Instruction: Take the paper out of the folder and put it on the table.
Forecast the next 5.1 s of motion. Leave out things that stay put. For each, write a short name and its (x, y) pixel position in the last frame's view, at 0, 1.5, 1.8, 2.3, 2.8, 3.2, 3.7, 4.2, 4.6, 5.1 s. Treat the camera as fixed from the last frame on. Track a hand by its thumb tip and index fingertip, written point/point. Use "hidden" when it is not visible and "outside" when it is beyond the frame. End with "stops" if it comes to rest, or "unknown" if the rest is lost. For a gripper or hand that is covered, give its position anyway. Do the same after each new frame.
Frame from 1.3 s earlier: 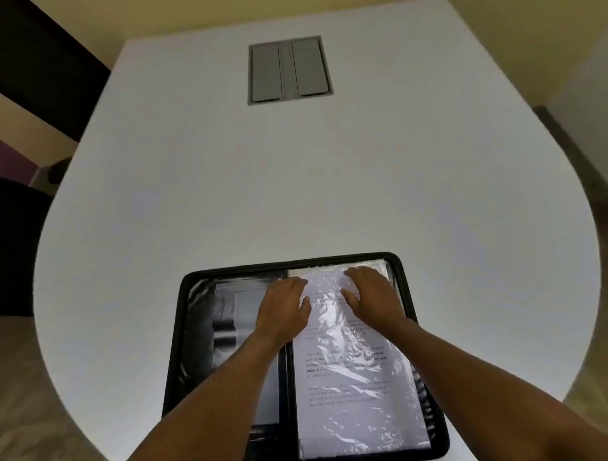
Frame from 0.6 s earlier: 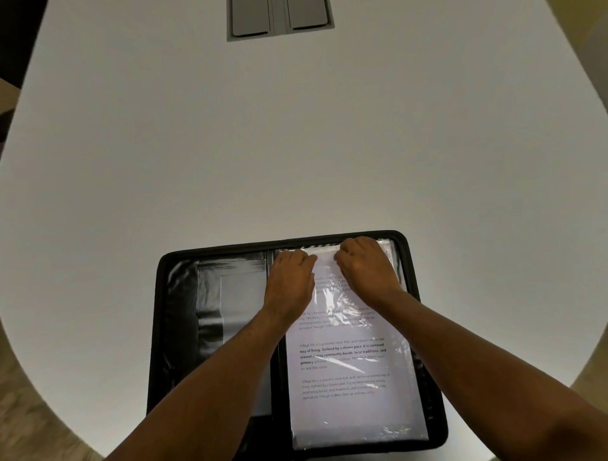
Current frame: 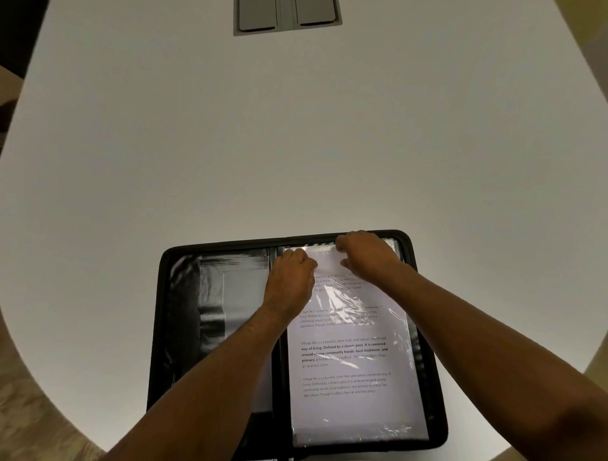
printed paper sheet: (351, 342) (459, 117) (506, 198) (484, 243) (497, 274) stops
clear plastic sleeve: (351, 340) (355, 338) (355, 338) (359, 337) (361, 339) (292, 363) (233, 342) (232, 357) (224, 332) (224, 332)
left hand: (312, 269)/(314, 260) (327, 280)/(326, 264) (338, 276)/(338, 259) (369, 267)/(367, 254) (348, 261)/(354, 260) (294, 260)/(235, 237) (174, 323)/(176, 322) (236, 279)/(227, 254) (324, 275)/(326, 245) (324, 264)/(328, 260)
right hand: (342, 258)/(338, 244) (532, 35)/(524, 39) (549, 119)/(548, 117) (508, 180)/(509, 173) (371, 288)/(378, 303) (282, 305)/(269, 311) (293, 299)/(295, 282) (359, 285)/(365, 255) (354, 287)/(352, 264) (364, 274)/(355, 264)

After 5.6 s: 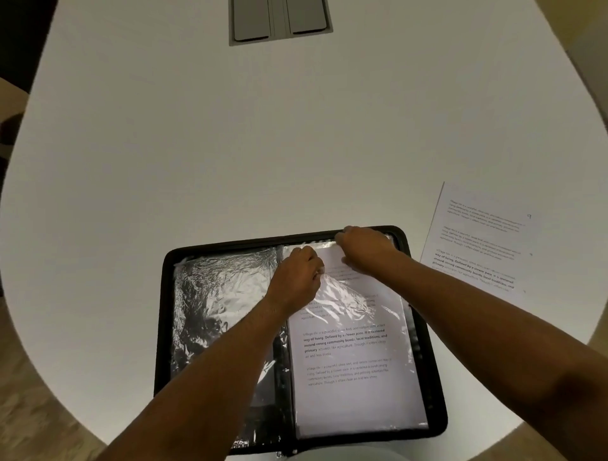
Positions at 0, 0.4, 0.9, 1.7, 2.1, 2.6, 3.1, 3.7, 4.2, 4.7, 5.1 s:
printed paper sheet: (353, 335) (355, 335) (352, 307) (474, 151) (482, 245) (471, 265) (476, 258) stops
clear plastic sleeve: (353, 333) (355, 332) (356, 335) (358, 336) (361, 327) (355, 340) (248, 336) (243, 338) (232, 351) (233, 348) (229, 339)
left hand: (319, 270)/(321, 267) (321, 268)/(323, 265) (330, 268)/(331, 257) (366, 261)/(370, 259) (363, 252)/(367, 237) (330, 242)/(342, 239) (190, 264)/(190, 257) (204, 240)/(201, 235) (296, 352)/(270, 342) (247, 377)/(221, 373) unknown
right hand: (347, 254)/(342, 242) (355, 260)/(350, 246) (345, 221)/(343, 219) (551, 71)/(544, 73) (526, 178)/(524, 177) (459, 211)/(462, 203) (373, 287)/(379, 253) (362, 284)/(354, 257) (349, 268)/(352, 261) (346, 272)/(361, 269) (352, 263)/(365, 258)

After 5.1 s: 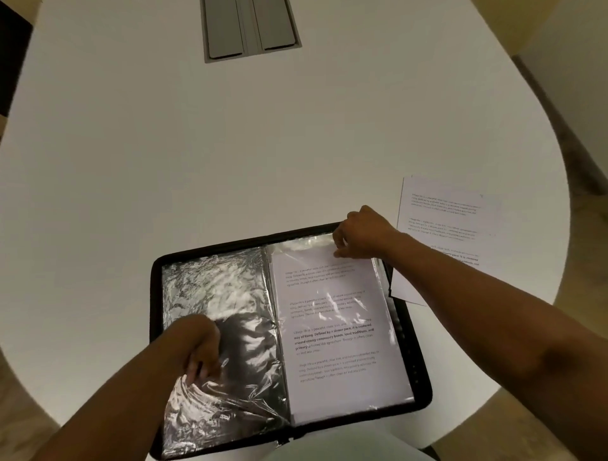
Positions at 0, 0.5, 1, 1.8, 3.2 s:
printed paper sheet: (339, 331) (339, 331) (339, 331) (341, 328) (455, 220)
clear plastic sleeve: (220, 336) (215, 325) stops
right hand: (331, 252)/(343, 247) (313, 262)/(329, 259) (334, 251)/(327, 240) (336, 247)/(334, 244) (492, 154)/(495, 151)

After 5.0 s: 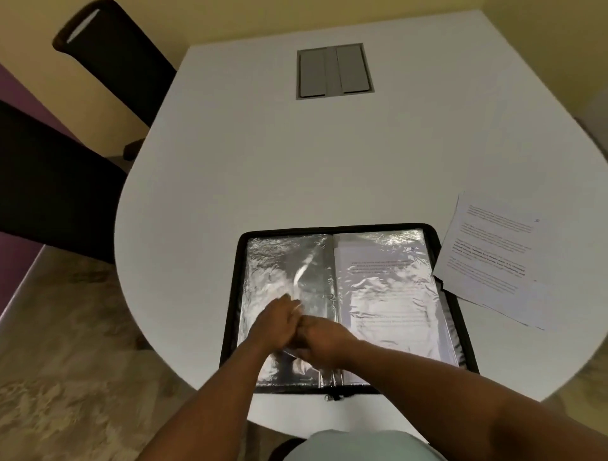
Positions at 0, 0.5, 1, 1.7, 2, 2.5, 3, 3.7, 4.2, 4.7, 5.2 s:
printed paper sheet: (391, 312) (391, 312) (391, 312) (391, 312) (391, 312) (393, 313) (393, 314) (386, 317) (382, 320) (387, 249) (427, 140)
clear plastic sleeve: (391, 306) (391, 306) (391, 306) (395, 301) (395, 297) (394, 297) (394, 295) (386, 304) (383, 306) (397, 284) (397, 298)
left hand: (300, 308)/(301, 308) (330, 289)/(324, 275) (363, 262)/(360, 244) (363, 251)/(368, 238) (361, 250)/(364, 248) (357, 246)/(363, 246) (358, 246)/(364, 246) (371, 253)/(369, 241) (366, 250)/(367, 249) (384, 231)/(373, 212) (390, 253)/(377, 230)
right hand: (294, 351)/(289, 338) (387, 294)/(389, 272) (395, 258)/(397, 237) (397, 256)/(385, 246) (379, 254)/(382, 252) (387, 253)/(391, 248) (396, 249)/(391, 234) (398, 255)/(395, 244) (388, 257)/(387, 252) (384, 199)/(385, 197) (457, 104)/(460, 106)

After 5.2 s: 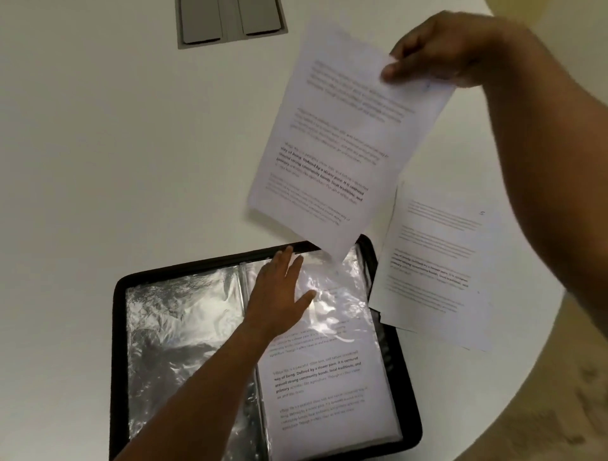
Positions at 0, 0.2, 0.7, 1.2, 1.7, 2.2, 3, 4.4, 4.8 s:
printed paper sheet: (345, 141) (403, 157) (438, 257) (459, 263) stops
clear plastic sleeve: (324, 350) (324, 350) (330, 353) (338, 358) (339, 379) (291, 401) (179, 401) (185, 357) (185, 357)
left hand: (314, 290)/(298, 254) (313, 290)/(302, 252) (326, 276)/(323, 265) (329, 284)/(332, 273) (296, 302)/(311, 287) (223, 322)/(237, 306) (233, 339)/(234, 310) (280, 292)/(282, 291) (286, 299)/(293, 294)
right hand: (384, 82)/(388, 83) (456, 92)/(461, 102) (461, 191)/(459, 191) (378, 279)/(373, 261) (402, 291)/(399, 263) (312, 403)/(313, 368) (203, 424)/(209, 405) (314, 283)/(316, 280) (308, 270)/(291, 264)

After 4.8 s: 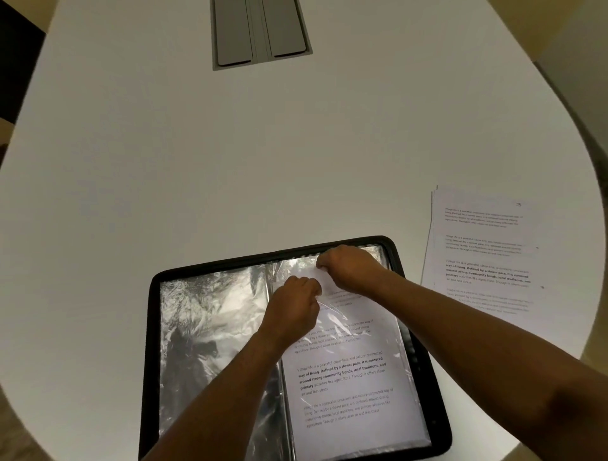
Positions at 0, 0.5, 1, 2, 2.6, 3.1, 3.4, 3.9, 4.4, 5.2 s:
printed paper sheet: (349, 357) (346, 356) (347, 356) (350, 346) (317, 204) (416, 106) (497, 183) (472, 269) (483, 272) (483, 272)
clear plastic sleeve: (349, 352) (346, 350) (347, 351) (350, 348) (350, 352) (350, 352) (350, 352) (355, 348) (337, 362) (229, 366)
left hand: (312, 295)/(318, 291) (318, 307)/(325, 285) (318, 302)/(322, 286) (319, 295)/(316, 263) (327, 285)/(329, 273) (345, 282)/(347, 266) (362, 280)/(365, 267) (371, 272)/(378, 267) (326, 253)/(318, 252) (175, 287)/(166, 265)
right hand: (333, 270)/(316, 264) (345, 275)/(343, 266) (347, 279)/(341, 267) (339, 266)/(339, 258) (335, 126)/(335, 122) (505, 46)/(500, 52) (551, 109)/(551, 115) (501, 204)/(498, 201) (355, 315)/(351, 298) (249, 426)/(231, 367)

